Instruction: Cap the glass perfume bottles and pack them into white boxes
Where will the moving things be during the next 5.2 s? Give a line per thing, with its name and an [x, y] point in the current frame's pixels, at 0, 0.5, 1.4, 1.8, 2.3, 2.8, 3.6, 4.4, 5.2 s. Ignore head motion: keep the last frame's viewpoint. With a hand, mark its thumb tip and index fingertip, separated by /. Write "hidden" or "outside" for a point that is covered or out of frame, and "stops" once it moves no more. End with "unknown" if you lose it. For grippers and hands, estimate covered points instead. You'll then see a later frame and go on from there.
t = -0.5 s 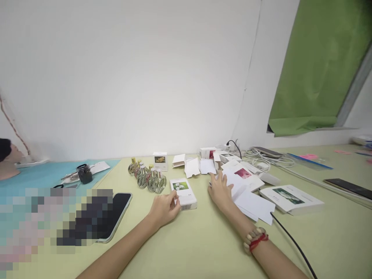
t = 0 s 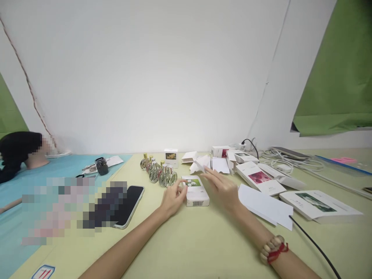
plain white cardboard insert: [203, 167] [184, 177] [183, 181] [181, 179] [191, 186] [193, 186] [200, 190] [197, 194] [218, 174]
left hand: [187, 188]/[189, 187] [176, 178]/[178, 184] [184, 186]/[173, 168] unknown
right hand: [209, 180]/[201, 176] [193, 188]/[189, 180] [192, 193]/[191, 174] [190, 194]/[190, 173] [190, 195]/[199, 169] [192, 192]/[202, 172] [198, 187]/[192, 179] [196, 194]/[185, 184] [217, 169]/[215, 167]

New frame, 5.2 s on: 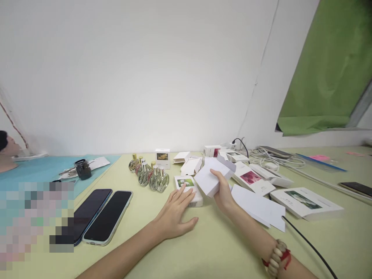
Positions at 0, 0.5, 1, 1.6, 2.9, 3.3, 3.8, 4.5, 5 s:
white perfume box with green picture: [188, 189] [180, 199] [182, 198] [189, 200] [186, 224] [188, 221] [189, 211] [187, 204] [187, 202]
plain white cardboard insert: [213, 176] [206, 180] [207, 176] [200, 170] [201, 176] [196, 174] [198, 179] [187, 187] [187, 186]
left hand: [196, 221]/[198, 193] [192, 218]/[184, 190] [172, 187]/[184, 187] [178, 193]/[185, 189] [191, 204]/[177, 195] [190, 201]/[175, 192] [191, 206]/[174, 191] [184, 203]/[180, 188] [180, 201]/[181, 195]
right hand: [211, 170]/[208, 167] [209, 170]/[209, 169] [216, 169]/[211, 176] [204, 170]/[200, 168] [213, 168]/[200, 171] [208, 171]/[208, 164] [217, 178]/[211, 165] [201, 184]/[198, 180] [200, 184]/[199, 178]

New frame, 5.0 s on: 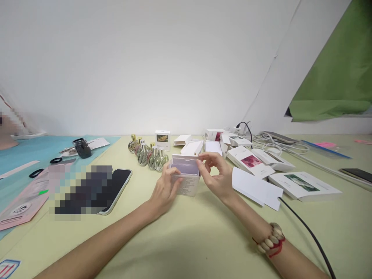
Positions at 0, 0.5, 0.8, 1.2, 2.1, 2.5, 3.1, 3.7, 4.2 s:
white perfume box with green picture: [185, 181] [181, 182] [177, 181] [176, 184] [180, 179] [181, 180] [184, 177] [176, 175] [167, 186]
plain white cardboard insert: [186, 165] [181, 161] [176, 157] [175, 159] [180, 164] [181, 169] [184, 165] [178, 156] [170, 172]
left hand: [179, 180]/[179, 174] [172, 171]/[174, 168] [168, 169]/[172, 165] [168, 168]/[169, 167] [172, 165]/[176, 161] [172, 171]/[176, 166] [180, 172]/[170, 158] [173, 173]/[167, 152] [165, 185]/[159, 169]
right hand: [200, 163]/[200, 158] [195, 168]/[194, 157] [185, 173]/[181, 162] [184, 173]/[184, 165] [191, 166]/[187, 156] [189, 169]/[181, 161] [186, 166]/[182, 158] [188, 196]/[175, 173] [170, 152]/[170, 153]

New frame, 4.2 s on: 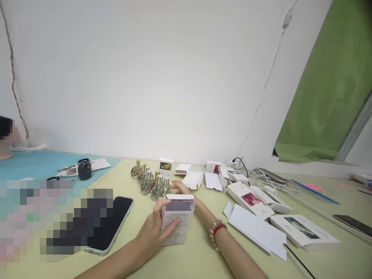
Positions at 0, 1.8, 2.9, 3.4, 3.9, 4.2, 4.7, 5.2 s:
white perfume box with green picture: [177, 222] [154, 202] [162, 205] [166, 207] [165, 208] [164, 206] [166, 206] [168, 209]
plain white cardboard insert: [179, 206] hidden [163, 189] hidden hidden hidden hidden hidden
round glass perfume bottle: [163, 189] [173, 192] [189, 194] [169, 188] [166, 192] hidden hidden hidden
left hand: [173, 221]/[169, 202] [144, 182]/[142, 186] [161, 202]/[155, 187] [165, 206]/[155, 189] [164, 204]/[160, 190] [163, 204]/[156, 191] [161, 199]/[164, 195] [162, 203]/[165, 202]
right hand: [175, 183]/[173, 183] [172, 195]/[170, 179] [192, 195]/[180, 180] [170, 192]/[163, 181] [165, 198]/[161, 189] [170, 192]/[170, 193] [180, 198]/[178, 199] [175, 199]/[168, 187]

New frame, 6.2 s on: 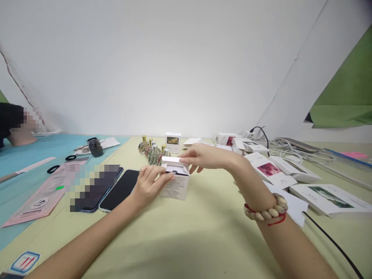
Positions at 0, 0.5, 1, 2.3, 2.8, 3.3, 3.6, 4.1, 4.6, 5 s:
left hand: [169, 178]/[170, 176] [172, 179]/[172, 177] [172, 178]/[174, 175] [178, 182]/[171, 173] [176, 182]/[171, 175] [175, 179]/[172, 172] [175, 179]/[171, 172] [172, 178]/[171, 170] [173, 178]/[169, 168] [175, 182]/[173, 170]
right hand: [180, 163]/[178, 168] [180, 163]/[180, 171] [186, 172]/[172, 159] [179, 167]/[176, 172] [181, 167]/[178, 175] [185, 171]/[184, 173] [179, 168]/[177, 175] [180, 167]/[171, 169] [182, 175]/[169, 169] [182, 179]/[173, 173]

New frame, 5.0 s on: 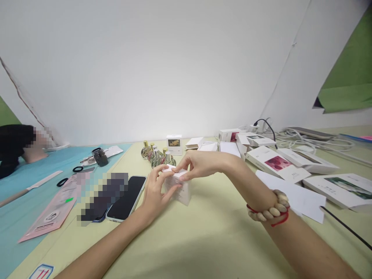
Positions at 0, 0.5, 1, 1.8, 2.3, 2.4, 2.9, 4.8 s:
white perfume box with green picture: [178, 186] [181, 184] [193, 166] [186, 153] [177, 149] stops
flat white box with pink picture: [278, 164] [278, 164] [278, 164] [278, 164] [278, 164] [278, 164] [278, 164] [195, 196]
left hand: [177, 185]/[174, 174] [185, 198]/[179, 174] [184, 198]/[182, 180] [183, 200]/[187, 190] [188, 199]/[189, 189] [187, 199]/[189, 190] [187, 199]/[190, 191] [191, 204]/[187, 179]
right hand: [183, 183]/[174, 177] [190, 189]/[175, 167] [200, 167]/[194, 157] [189, 162]/[193, 142] [183, 158]/[188, 141] [183, 158]/[188, 141] [184, 162]/[187, 142] [188, 171]/[200, 175]

